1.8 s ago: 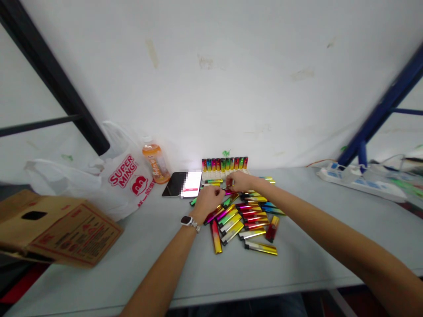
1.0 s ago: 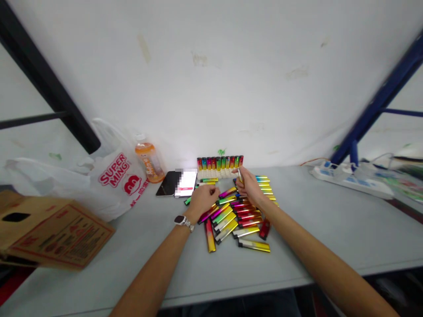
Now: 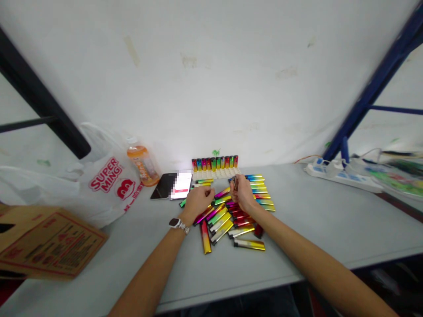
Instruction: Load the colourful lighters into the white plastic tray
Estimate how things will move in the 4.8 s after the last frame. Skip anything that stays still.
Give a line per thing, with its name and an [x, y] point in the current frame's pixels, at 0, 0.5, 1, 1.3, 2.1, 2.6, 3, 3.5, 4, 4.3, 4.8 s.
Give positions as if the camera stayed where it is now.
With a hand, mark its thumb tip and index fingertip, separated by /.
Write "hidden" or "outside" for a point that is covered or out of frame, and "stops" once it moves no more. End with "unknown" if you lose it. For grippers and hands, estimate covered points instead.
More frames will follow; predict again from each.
silver and gold lighter: [235, 185] [234, 186] [232, 188] [234, 185] [230, 184] [211, 170] [209, 167] stops
green and gold lighter: hidden hidden hidden hidden hidden hidden hidden hidden [201, 183] [202, 182] [218, 174]
right hand: [236, 172]/[233, 189] [240, 169]/[229, 188] [227, 177]/[229, 186] [227, 182]/[233, 189] [225, 180]/[225, 182] [211, 168]/[210, 165] [208, 164]/[206, 163] [207, 163]/[205, 163] [208, 175]/[204, 170] [208, 184]/[205, 183] [217, 180]/[218, 179]

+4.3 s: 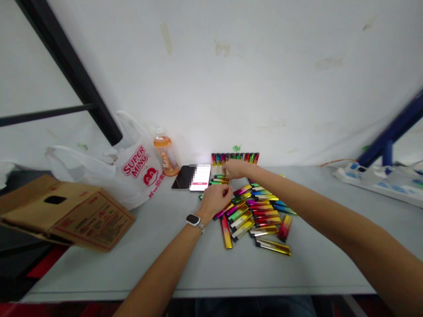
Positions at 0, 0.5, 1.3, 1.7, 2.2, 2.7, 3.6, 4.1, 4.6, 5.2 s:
green and gold lighter: [223, 176] [241, 169] [264, 178] [262, 182] [261, 182] [261, 182] [257, 182] [244, 164] [238, 160] [238, 160]
left hand: [231, 188]/[227, 198] [231, 188]/[227, 199] [242, 187]/[235, 196] [242, 188]/[234, 196] [242, 188]/[234, 197] [242, 188]/[234, 197] [241, 188]/[234, 196] [240, 188]/[234, 196] [239, 188]/[234, 196] [236, 186]/[233, 194]
right hand: [229, 178]/[226, 177] [239, 176]/[240, 174] [264, 166]/[263, 185] [262, 171]/[262, 186] [269, 167]/[260, 186] [261, 169]/[261, 187] [254, 172]/[251, 175] [242, 161]/[242, 160] [239, 157]/[237, 156] [246, 169]/[238, 156]

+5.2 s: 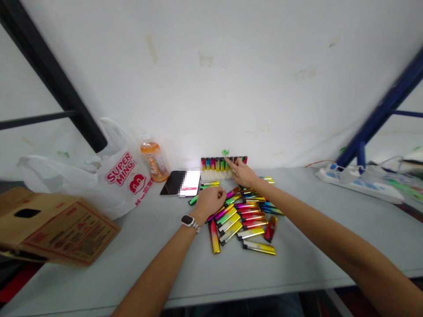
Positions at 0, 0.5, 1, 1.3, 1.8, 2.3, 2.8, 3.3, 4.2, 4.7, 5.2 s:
magenta and gold lighter: [233, 192] [232, 192] [238, 179] [246, 182] [252, 185] [249, 188] [249, 187] [249, 188] [240, 175] [233, 166] [234, 164]
left hand: [224, 191]/[222, 198] [214, 180]/[215, 188] [213, 180]/[213, 188] [219, 182]/[217, 191] [224, 185]/[220, 196] stops
right hand: [235, 173]/[226, 161] [235, 196]/[228, 192] [232, 170]/[233, 177] [245, 171]/[239, 182] [250, 175]/[252, 190] [249, 176]/[248, 190] [254, 170]/[248, 191] [250, 177]/[248, 191] [237, 172]/[237, 170] [234, 163]/[233, 162] [238, 161]/[235, 162]

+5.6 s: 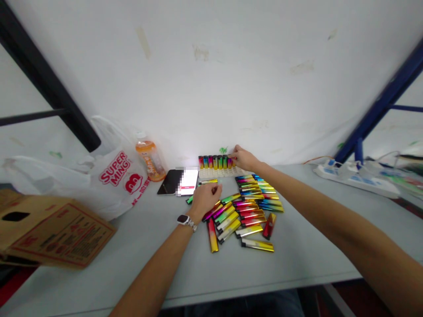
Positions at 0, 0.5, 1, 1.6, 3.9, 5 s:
blue and gold lighter: [243, 178] [243, 178] [243, 177] [233, 164] hidden [238, 161]
right hand: [232, 159]/[228, 158] [243, 176]/[240, 175] [247, 179]/[242, 178] [233, 163]/[237, 167] unknown

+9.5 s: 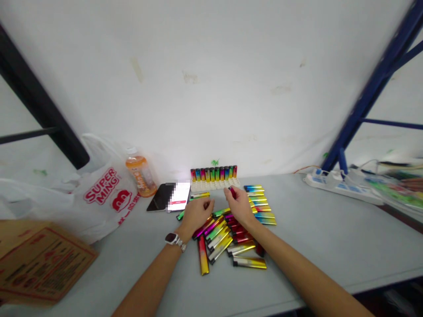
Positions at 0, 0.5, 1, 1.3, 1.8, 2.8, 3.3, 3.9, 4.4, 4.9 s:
magenta and gold lighter: [233, 194] [236, 182] [233, 173] stops
blue and gold lighter: [253, 188] [253, 188] [253, 188] [253, 188] [252, 186] [250, 184] [240, 184] [244, 191] stops
left hand: [214, 200]/[210, 212] [214, 200]/[209, 212] [214, 200]/[208, 211] [214, 200]/[209, 212] [214, 200]/[209, 211] [233, 190]/[229, 201] [225, 197]/[221, 209] [228, 200]/[223, 210] stops
right hand: [225, 189]/[229, 199] [234, 179]/[234, 178] [233, 172]/[232, 170] [233, 171]/[230, 169] [240, 176]/[235, 168] [248, 189]/[244, 186] [236, 174]/[236, 178] [241, 181]/[239, 195] [242, 179]/[237, 196] [231, 187]/[237, 197]

